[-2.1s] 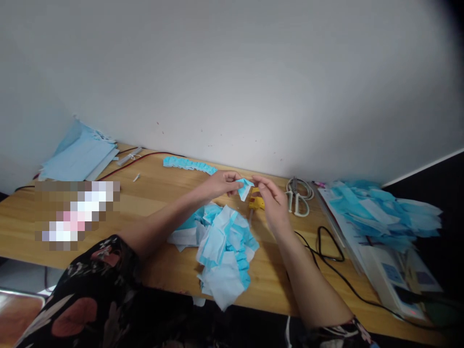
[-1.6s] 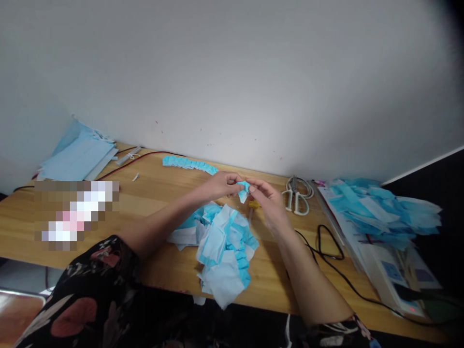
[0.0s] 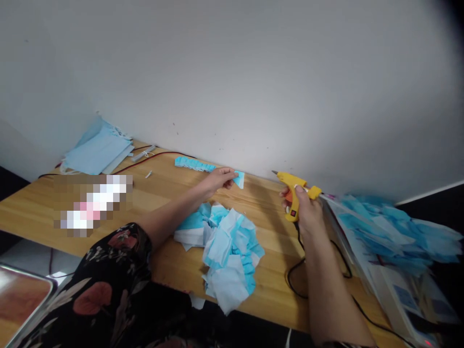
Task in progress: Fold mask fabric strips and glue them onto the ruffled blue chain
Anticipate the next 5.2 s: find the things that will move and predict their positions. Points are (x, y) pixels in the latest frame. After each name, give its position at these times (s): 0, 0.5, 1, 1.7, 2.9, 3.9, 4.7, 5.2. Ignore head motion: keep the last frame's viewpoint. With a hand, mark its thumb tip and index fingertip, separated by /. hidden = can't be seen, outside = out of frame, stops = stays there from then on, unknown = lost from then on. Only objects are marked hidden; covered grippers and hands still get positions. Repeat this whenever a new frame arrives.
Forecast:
small folded blue fabric piece: (239, 179) (244, 182) (244, 183) (243, 178) (256, 189) stops
yellow hot glue gun: (294, 187) (277, 193) (276, 193) (276, 193) (277, 204) stops
left hand: (240, 174)/(233, 180) (246, 177)/(240, 182) (246, 177)/(240, 182) (244, 173)/(236, 180) (258, 185)/(249, 193) (258, 187)/(253, 191) (258, 193)/(255, 192) (255, 191)/(254, 189)
right hand: (296, 186)/(286, 180) (281, 192)/(266, 185) (278, 192)/(266, 184) (275, 196)/(270, 181) (260, 199)/(255, 199) (261, 198)/(260, 197) (263, 197)/(261, 195) (263, 198)/(264, 191)

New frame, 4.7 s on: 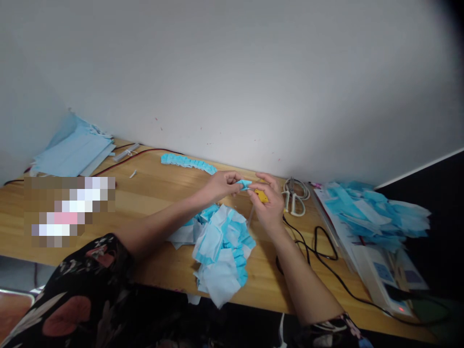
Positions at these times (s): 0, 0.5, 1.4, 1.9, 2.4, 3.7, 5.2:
right hand: (251, 190)/(249, 187) (251, 190)/(251, 183) (247, 191)/(255, 170) (247, 192)/(252, 172) (253, 187)/(256, 170) (250, 189)/(250, 174) (245, 192)/(246, 175)

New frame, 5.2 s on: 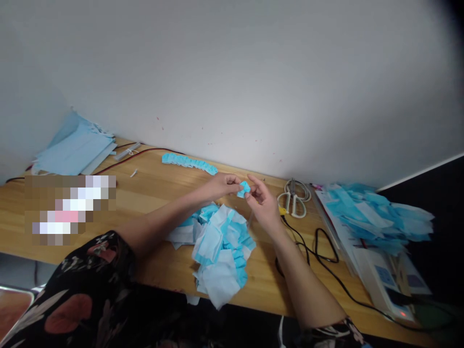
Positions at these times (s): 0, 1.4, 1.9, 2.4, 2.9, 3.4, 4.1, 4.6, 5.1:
left hand: (244, 187)/(239, 191) (246, 200)/(239, 201) (250, 195)/(238, 196) (250, 195)/(234, 196) (247, 196)/(238, 198) (245, 189)/(239, 191) (243, 189)/(242, 185) (244, 190)/(240, 188) (242, 190)/(238, 190)
right hand: (245, 193)/(247, 176) (252, 188)/(252, 175) (248, 190)/(251, 175) (249, 189)/(252, 174) (247, 190)/(254, 171) (245, 192)/(249, 173) (251, 192)/(252, 192) (254, 187)/(252, 188) (255, 186)/(248, 186)

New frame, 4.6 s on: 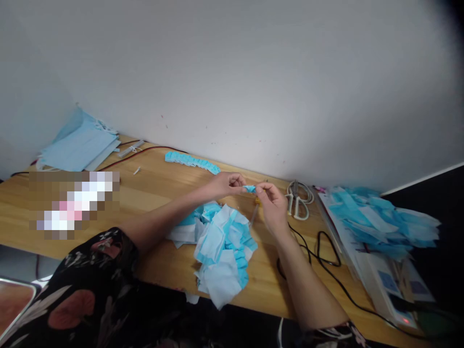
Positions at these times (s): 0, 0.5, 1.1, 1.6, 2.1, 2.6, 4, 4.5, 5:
small folded blue fabric piece: (250, 189) (250, 190) (221, 149) (217, 155) stops
yellow hot glue gun: hidden hidden (265, 194) (266, 194) (258, 174) (239, 173) stops
left hand: (247, 190)/(243, 189) (246, 191)/(242, 191) (217, 154)/(214, 158) (211, 158)/(211, 161) stops
right hand: (257, 188)/(255, 189) (259, 187)/(251, 187) (276, 194)/(273, 176) (274, 203)/(270, 186) (258, 175)/(253, 177) (240, 173)/(234, 182) (240, 175)/(234, 183) (235, 178)/(232, 186) (239, 174)/(235, 183)

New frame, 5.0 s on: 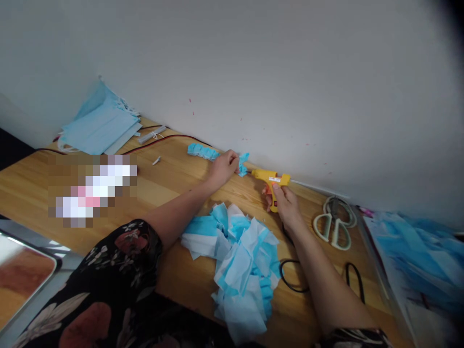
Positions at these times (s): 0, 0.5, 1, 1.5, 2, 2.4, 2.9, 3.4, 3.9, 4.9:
small folded blue fabric piece: (244, 158) (245, 157) (245, 157) (245, 157) (244, 157) (245, 157) (252, 161) (258, 166) (261, 167) (245, 174)
yellow hot glue gun: (272, 181) (271, 180) (272, 180) (270, 182) (271, 182) (270, 181) (296, 208) (305, 209) stops
left hand: (237, 159)/(238, 163) (237, 160)/(238, 163) (237, 160)/(238, 163) (237, 160)/(238, 163) (237, 159)/(238, 163) (237, 159)/(239, 163) (244, 162)/(244, 164) (250, 168)/(247, 170) (237, 162)/(240, 161) (233, 168)/(238, 170)
right hand: (274, 183)/(265, 191) (272, 183)/(264, 191) (272, 184)/(265, 193) (269, 186)/(263, 196) (270, 185)/(265, 195) (268, 185)/(265, 193) (297, 215)/(298, 195) (273, 172)/(268, 166) (268, 166)/(267, 169) (250, 173)/(251, 176)

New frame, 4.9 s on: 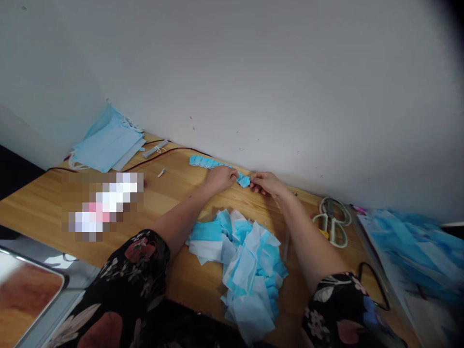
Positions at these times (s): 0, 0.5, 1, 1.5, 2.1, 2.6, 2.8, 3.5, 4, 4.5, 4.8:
small folded blue fabric piece: (244, 181) (245, 181) (246, 182) (244, 179) (243, 181) (243, 182) (243, 183) (235, 190) (236, 191) stops
ruffled blue fabric chain: (215, 164) (215, 164) (215, 164) (215, 164) (217, 165) (219, 167) (221, 175) (219, 181) (221, 180) (223, 182) (219, 171)
left hand: (232, 176)/(238, 177) (235, 179)/(243, 180) (236, 180)/(242, 181) (235, 179)/(238, 182) (232, 174)/(239, 176) (227, 169)/(234, 169) (230, 175)/(232, 185) (234, 183)/(230, 193) (233, 183)/(229, 193) (221, 171)/(229, 178) (223, 172)/(223, 168)
right hand: (248, 179)/(250, 183) (247, 179)/(250, 183) (253, 178)/(246, 169) (250, 181)/(240, 170) (250, 177)/(246, 175) (245, 177)/(247, 177) (245, 177)/(246, 174) (234, 190)/(236, 176) (239, 185)/(240, 174) (239, 187)/(239, 170) (241, 185)/(237, 174)

